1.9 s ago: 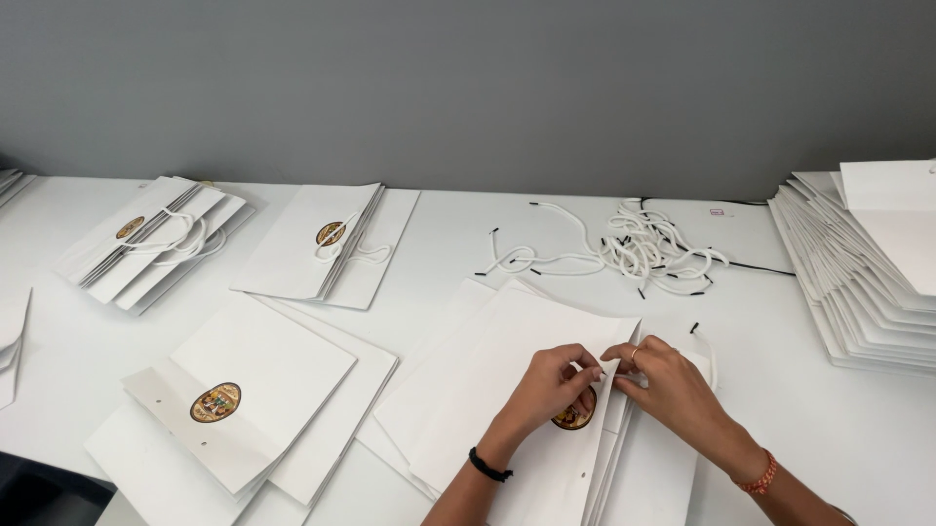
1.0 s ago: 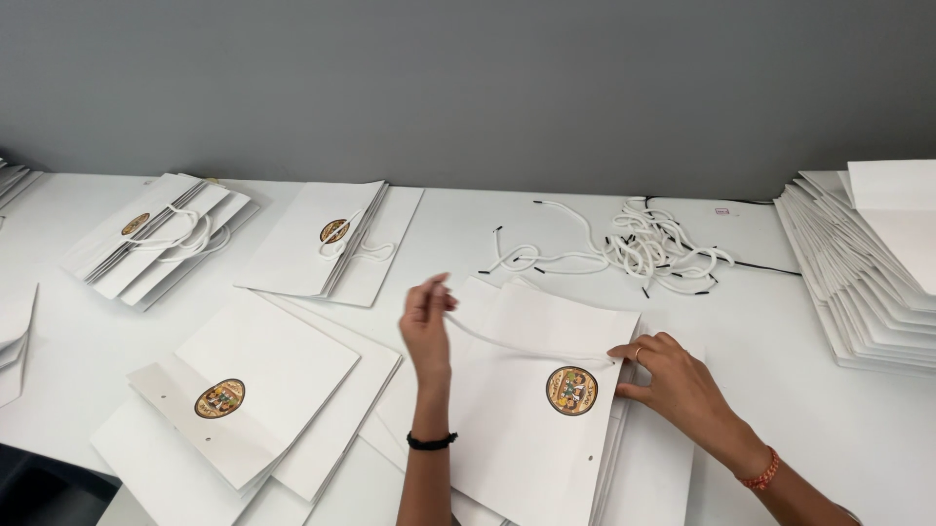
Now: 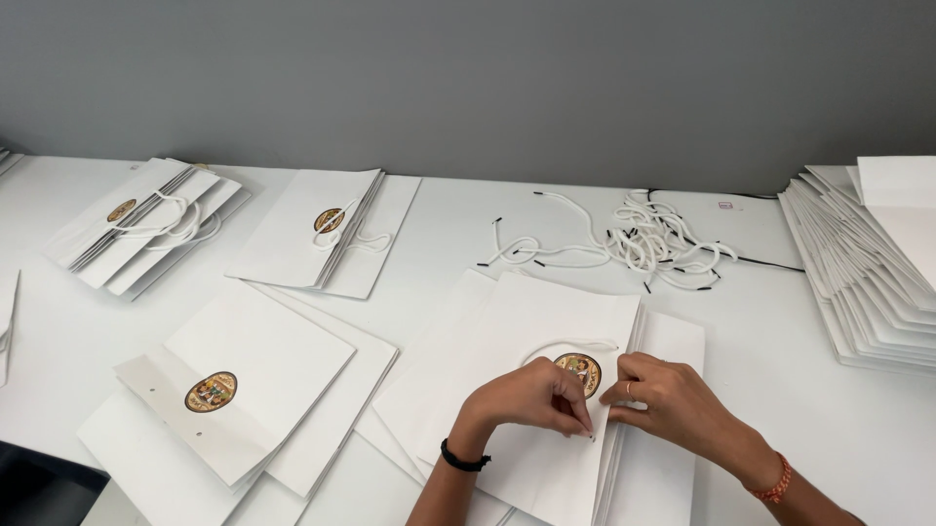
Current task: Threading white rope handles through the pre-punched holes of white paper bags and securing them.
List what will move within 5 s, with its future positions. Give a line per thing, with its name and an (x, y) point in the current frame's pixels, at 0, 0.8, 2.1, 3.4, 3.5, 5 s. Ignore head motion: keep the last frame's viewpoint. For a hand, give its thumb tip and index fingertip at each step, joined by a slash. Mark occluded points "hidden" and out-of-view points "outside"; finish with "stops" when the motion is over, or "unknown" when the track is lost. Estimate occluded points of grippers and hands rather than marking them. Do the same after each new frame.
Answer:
white paper bag with logo: (532, 394) (526, 393) (528, 389) (573, 391) stops
white rope handle: (535, 351) (526, 352) (524, 351) (527, 326) stops
white rope handle: (683, 286) (683, 286) (680, 288) (612, 382) (639, 367) (614, 386)
left hand: (579, 431)/(584, 426) (582, 436)/(578, 428) (610, 408)/(574, 359) (556, 395)/(567, 395) (552, 406)/(570, 409) (549, 410)/(543, 405)
right hand: (613, 419)/(603, 398) (606, 452)/(613, 443) (702, 315)/(694, 295) (619, 388)/(604, 381) (609, 399)/(599, 393) (594, 421)/(602, 414)

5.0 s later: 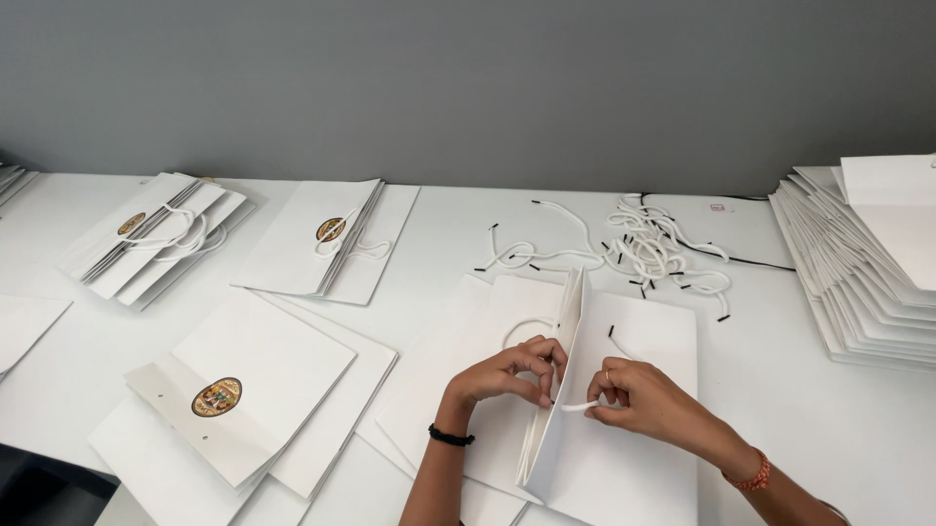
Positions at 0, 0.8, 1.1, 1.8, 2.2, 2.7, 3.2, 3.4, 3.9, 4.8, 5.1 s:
white paper bag with logo: (567, 394) (578, 402) (581, 409) (588, 414) (588, 414) (590, 417) (585, 414) (590, 414) (543, 405) stops
white rope handle: (516, 327) (515, 320) (513, 328) (508, 347) (508, 347) (508, 349) (507, 350) (507, 348) (551, 428) (685, 367) (689, 366)
white rope handle: (607, 383) (673, 335) (648, 374) (628, 407) (628, 406) (625, 404) (633, 387) (636, 364) (638, 421) (693, 380) (692, 379)
left hand: (545, 408)/(540, 403) (546, 350)/(553, 330) (556, 337)/(568, 337) (576, 357)/(587, 345) (578, 355)/(581, 357) (584, 353)/(585, 354) (573, 337)/(568, 372) (585, 347)/(582, 371) (566, 330)/(549, 307) (560, 364)/(553, 335) (558, 365)/(555, 338)
right hand: (590, 419)/(599, 412) (810, 273)/(806, 274) (702, 300)/(702, 286) (617, 358)/(593, 353) (606, 358)/(585, 334) (605, 354)/(584, 335) (624, 347)/(603, 333) (639, 323)/(628, 319) (595, 383)/(581, 334) (742, 371)/(731, 363) (729, 365)/(723, 353)

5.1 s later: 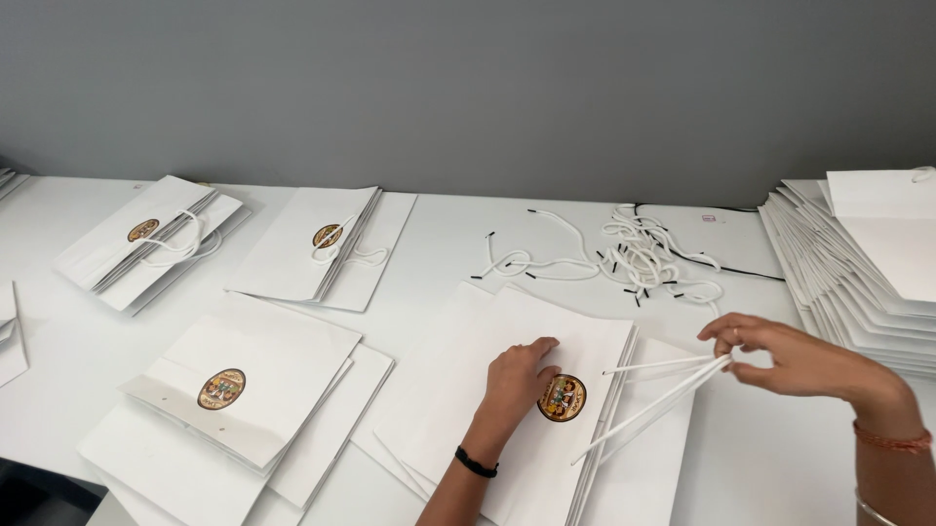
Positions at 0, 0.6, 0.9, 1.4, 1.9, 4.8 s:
white paper bag with logo: (538, 405) (542, 408) (544, 409) (552, 411) (563, 414) (900, 230)
white rope handle: (687, 373) (654, 422) (654, 422) (665, 435) (670, 456) (927, 172)
white rope handle: (690, 386) (711, 413) (711, 413) (728, 433) (731, 456) (865, 171)
left hand: (557, 371)/(554, 344) (554, 347)/(555, 345) (554, 346)/(555, 345) (560, 348)/(561, 346) (537, 345)/(510, 321) (486, 317)/(489, 317)
right hand: (727, 372)/(722, 360) (668, 360)/(674, 357) (658, 355)/(669, 354) (656, 335)/(660, 337) (653, 364)/(660, 364) unknown

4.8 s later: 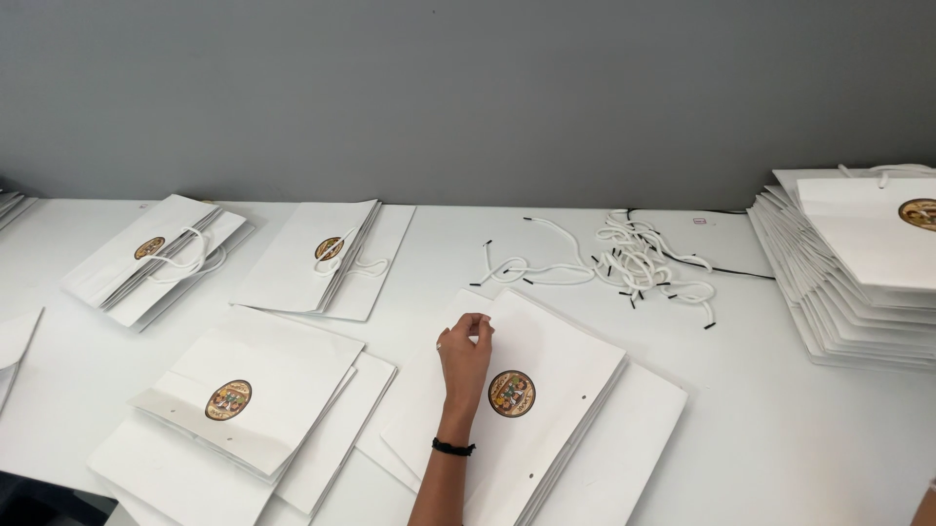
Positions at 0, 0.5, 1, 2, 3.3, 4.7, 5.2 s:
white paper bag with logo: (515, 409) (515, 409) (515, 409) (512, 403) (528, 399) (515, 397) (525, 389)
white rope handle: (699, 294) (699, 294) (699, 294) (708, 291) (665, 335) (466, 356) (564, 346)
left hand: (483, 321)/(486, 321) (496, 324)/(500, 324) (527, 330)/(525, 340) (579, 380)/(582, 367) (584, 359)/(581, 367) (319, 342)/(323, 334) (553, 393)/(554, 384)

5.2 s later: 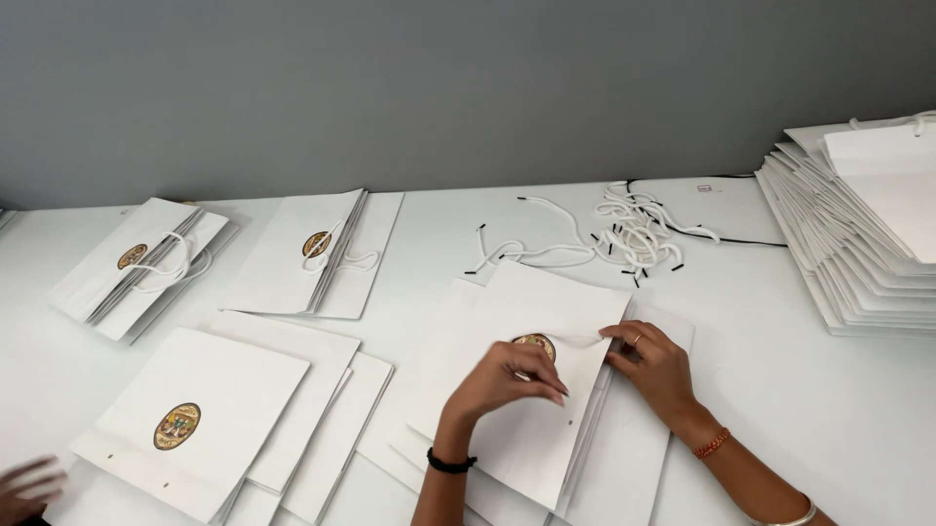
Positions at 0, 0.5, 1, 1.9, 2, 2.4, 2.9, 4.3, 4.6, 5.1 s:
white paper bag with logo: (526, 383) (524, 379) (519, 379) (524, 377) (521, 380) (522, 378) (518, 376) (572, 377) stops
white rope handle: (563, 339) (553, 331) (549, 331) (539, 358) (540, 360) (517, 343) (503, 349) (490, 339) stops
white rope handle: hidden hidden hidden hidden hidden (651, 255) (654, 228) (609, 392) stops
left hand: (554, 389)/(554, 380) (567, 427)/(559, 417) (565, 430)/(553, 411) (552, 370)/(543, 366) (568, 365)/(550, 364) (599, 394)/(567, 351) (573, 369)/(576, 327) (547, 373)/(557, 335) stops
right hand: (605, 356)/(604, 332) (606, 354)/(607, 329) (587, 414)/(587, 402) (591, 422)/(628, 424) (596, 402)/(632, 412) (654, 271)/(658, 274) (682, 231)/(681, 222) (574, 397)/(570, 392) (571, 394)/(573, 389) (560, 398)/(568, 391)

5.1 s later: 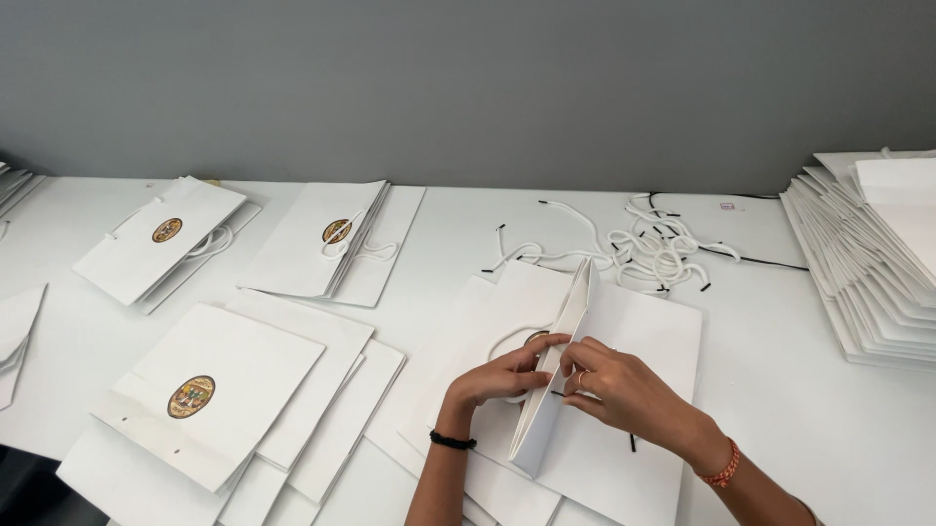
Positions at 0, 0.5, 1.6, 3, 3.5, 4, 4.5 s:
white paper bag with logo: (578, 386) (577, 387) (579, 414) (589, 511) stops
white rope handle: (500, 339) (498, 342) (491, 384) (490, 469) (494, 470) (494, 468) (492, 462)
white rope handle: (614, 409) (612, 410) (631, 443) (695, 522) (687, 520) outside (697, 506)
left hand: (550, 379)/(568, 339) (554, 380)/(570, 341) (551, 426)/(572, 374) (561, 516)/(585, 433) (574, 518)/(612, 470) outside/(610, 466) (574, 521)/(526, 415)
right hand: (567, 405)/(576, 400) (565, 405)/(566, 392) (628, 455)/(617, 440) (640, 418)/(638, 403) (626, 406)/(625, 396) (618, 416)/(614, 411) (665, 446)/(658, 441)

